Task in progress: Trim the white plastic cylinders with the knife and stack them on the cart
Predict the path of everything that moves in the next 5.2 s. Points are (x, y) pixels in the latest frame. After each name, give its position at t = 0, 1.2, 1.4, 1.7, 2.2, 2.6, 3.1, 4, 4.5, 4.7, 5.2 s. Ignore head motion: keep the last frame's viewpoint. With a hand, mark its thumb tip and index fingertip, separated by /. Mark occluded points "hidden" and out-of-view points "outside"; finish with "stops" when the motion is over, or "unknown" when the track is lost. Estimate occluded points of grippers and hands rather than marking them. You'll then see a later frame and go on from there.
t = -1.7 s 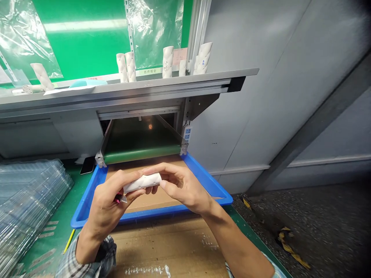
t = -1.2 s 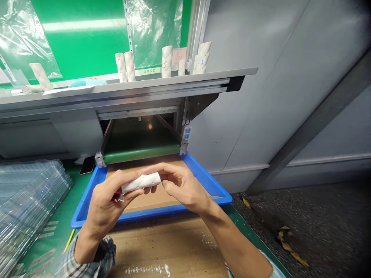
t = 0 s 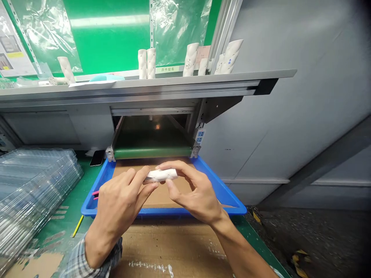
white plastic cylinder: (161, 175) (164, 176) (162, 176) (158, 173) (157, 173) (159, 174) (159, 174) (158, 178) (155, 183) stops
pink utility knife: (116, 188) (119, 187) (134, 184) (133, 183) (130, 184) (130, 185) (131, 187) (126, 185) (123, 188) stops
left hand: (154, 183)/(150, 169) (155, 182)/(152, 168) (154, 182)/(152, 169) (150, 179)/(150, 167) (149, 178)/(150, 168) (148, 178)/(151, 168) (149, 179)/(151, 166) (154, 185)/(149, 180) (157, 187)/(142, 188) stops
right hand: (167, 179)/(160, 169) (168, 181)/(162, 171) (167, 180)/(161, 169) (165, 180)/(160, 163) (165, 180)/(161, 158) (165, 181)/(160, 163) (165, 180)/(161, 159) (161, 184)/(151, 172) (159, 187)/(147, 178) (160, 186)/(146, 175) (162, 186)/(146, 174)

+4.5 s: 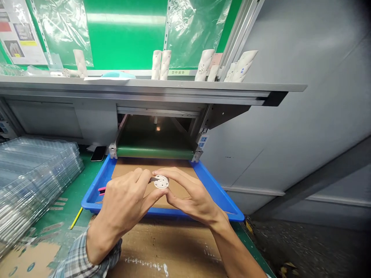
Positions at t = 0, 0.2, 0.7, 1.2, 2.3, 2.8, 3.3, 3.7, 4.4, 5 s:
white plastic cylinder: (161, 182) (162, 181) (161, 180) (162, 180) (169, 183) (166, 181) (170, 175) stops
pink utility knife: (129, 184) (129, 185) (130, 185) (129, 185) (135, 191) (140, 189) (135, 186) (140, 185) stops
left hand: (164, 185)/(148, 186) (164, 185)/(148, 187) (162, 184)/(148, 188) (165, 186)/(147, 189) (171, 190)/(154, 193) (169, 191)/(158, 182) (155, 181)/(158, 170) (158, 183)/(167, 166) (155, 181)/(165, 166) (156, 184)/(164, 168)
right hand: (164, 186)/(154, 176) (165, 186)/(154, 174) (167, 185)/(154, 172) (164, 187)/(158, 169) (170, 184)/(176, 180) (164, 184)/(171, 175) (166, 178)/(167, 164) (165, 178)/(168, 169) (165, 178)/(166, 169) (166, 177)/(170, 170)

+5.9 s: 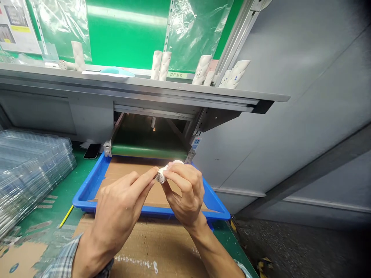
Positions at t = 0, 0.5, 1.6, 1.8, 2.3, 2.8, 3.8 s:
white plastic cylinder: (166, 171) (160, 175) (160, 175) (160, 177) (161, 176) (164, 174) (159, 176)
pink utility knife: (132, 185) (124, 185) (128, 189) (129, 188) (130, 188) (130, 190) (127, 187)
left hand: (151, 183)/(157, 169) (148, 179)/(152, 163) (147, 182)/(147, 178) (150, 182)/(149, 178) (151, 183)/(150, 178) (151, 184)/(151, 179) (149, 181)/(150, 173)

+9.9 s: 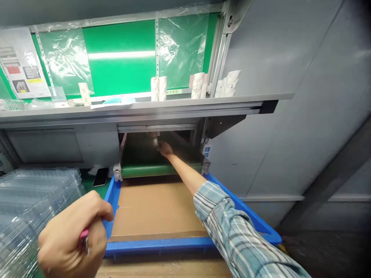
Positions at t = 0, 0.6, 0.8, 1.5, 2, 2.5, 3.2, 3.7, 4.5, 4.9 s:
pink utility knife: (85, 238) (139, 212) (142, 210) (144, 210) (145, 210) (144, 211) (157, 214) (149, 203) (143, 217) (144, 217)
white plastic cylinder: (156, 143) (182, 208) (185, 200) (189, 198) (189, 199) (189, 200) (186, 204) (190, 201) (188, 210) (184, 209)
left hand: (90, 208)/(105, 224) (165, 206)/(163, 193) (166, 204)/(161, 190) (167, 204)/(164, 189) (168, 202)/(165, 189) (167, 204)/(163, 190) (174, 209)/(166, 195) (162, 198)/(159, 212) (183, 213)/(162, 219) (184, 211)/(164, 219)
right hand: (153, 146)/(155, 144) (174, 217)/(168, 191) (182, 210)/(171, 189) (187, 207)/(177, 185) (186, 203)/(177, 188) (187, 208)/(177, 190) (176, 212)/(172, 195) (185, 206)/(175, 193) (185, 212)/(172, 202) (184, 211)/(172, 199)

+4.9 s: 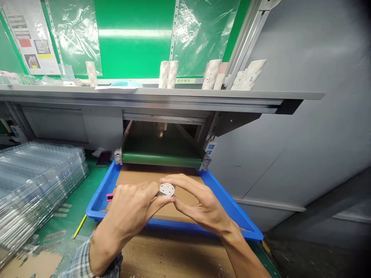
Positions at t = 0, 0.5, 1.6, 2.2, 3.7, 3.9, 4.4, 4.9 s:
pink utility knife: (134, 195) (141, 193) (135, 193) (135, 195) (141, 191) (140, 188) (138, 188) (135, 189)
white plastic cylinder: (167, 190) (169, 186) (168, 190) (169, 189) (174, 185) (172, 181) (172, 183) (171, 184)
left hand: (171, 194)/(153, 199) (171, 195)/(161, 187) (168, 195)/(153, 194) (168, 194)/(152, 198) (158, 185)/(164, 168) (161, 187)/(170, 170) (159, 188)/(169, 174) (156, 187)/(166, 175)
right hand: (171, 194)/(162, 183) (171, 195)/(164, 181) (168, 195)/(165, 181) (169, 192)/(170, 183) (170, 186)/(169, 174) (170, 186)/(175, 168) (174, 188)/(168, 174) (173, 190)/(166, 176)

